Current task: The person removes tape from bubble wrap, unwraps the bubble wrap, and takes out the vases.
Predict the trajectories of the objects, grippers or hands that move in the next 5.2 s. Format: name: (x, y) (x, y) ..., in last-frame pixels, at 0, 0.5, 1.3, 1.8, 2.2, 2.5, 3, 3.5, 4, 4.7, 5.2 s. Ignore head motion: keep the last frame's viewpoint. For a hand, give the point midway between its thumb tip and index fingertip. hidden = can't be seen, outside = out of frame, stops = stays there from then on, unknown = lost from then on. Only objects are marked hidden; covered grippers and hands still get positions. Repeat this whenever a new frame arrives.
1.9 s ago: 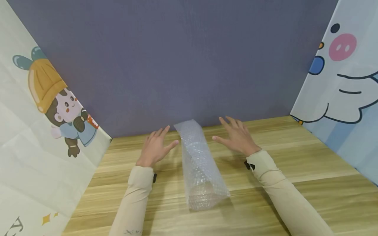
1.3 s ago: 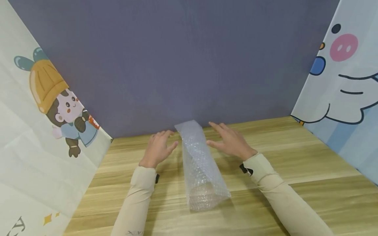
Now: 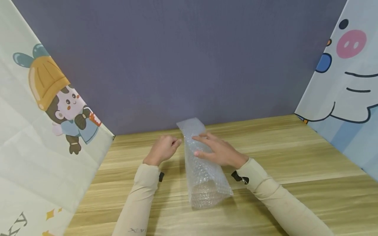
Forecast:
clear bubble wrap sheet: (202, 163) (202, 163) (205, 164) (207, 163) (209, 163) (209, 163) (210, 164) stops
left hand: (178, 146) (180, 150) (192, 147) (197, 145) (200, 145) (200, 145) (202, 145) (204, 145) stops
right hand: (195, 145) (195, 147) (200, 149) (205, 148) (207, 147) (207, 146) (210, 148) (212, 146) (212, 144) (209, 142) (210, 142)

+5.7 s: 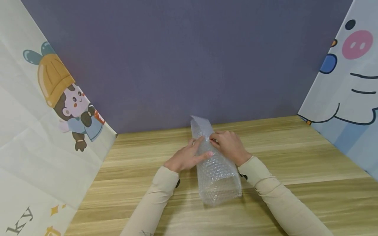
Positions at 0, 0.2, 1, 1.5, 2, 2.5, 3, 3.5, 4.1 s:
clear bubble wrap sheet: (214, 162) (214, 161) (215, 161) (216, 160) (217, 160) (219, 160) (222, 160) stops
right hand: (212, 141) (212, 140) (214, 140) (217, 139) (220, 133) (224, 132) (231, 135) (236, 138) (238, 139)

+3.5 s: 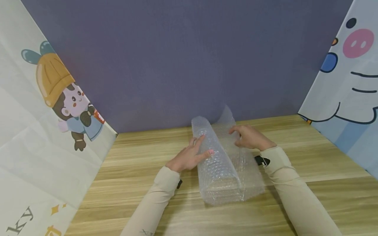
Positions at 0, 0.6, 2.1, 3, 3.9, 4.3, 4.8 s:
right hand: (235, 138) (238, 139) (243, 145) (244, 145) (232, 143) (230, 150) (230, 151)

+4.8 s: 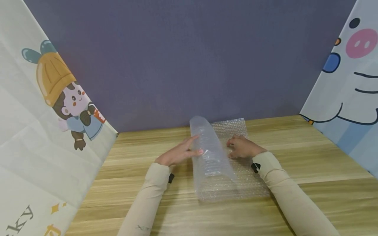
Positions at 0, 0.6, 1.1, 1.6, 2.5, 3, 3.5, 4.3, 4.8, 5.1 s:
left hand: (202, 143) (197, 145) (197, 144) (211, 148) (227, 170) (226, 167) (221, 160) (218, 143) (215, 138) (213, 139)

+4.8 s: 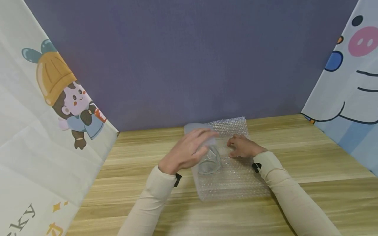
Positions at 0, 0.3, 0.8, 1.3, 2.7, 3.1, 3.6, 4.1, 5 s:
clear bubble wrap sheet: (221, 159) (221, 159) (219, 162) (216, 163) (217, 163) (216, 162) (214, 162) (213, 162) (211, 162)
left hand: (214, 140) (212, 141) (207, 149) (202, 150) (192, 136) (188, 142) (186, 142) (181, 140) (173, 140)

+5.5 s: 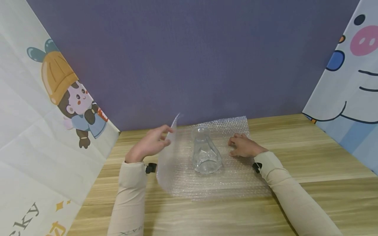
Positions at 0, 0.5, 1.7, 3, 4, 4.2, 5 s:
clear bubble wrap sheet: (211, 159) (209, 159) (205, 158) stops
left hand: (173, 137) (169, 138) (159, 145) (157, 156) (180, 153) (183, 155) (184, 157)

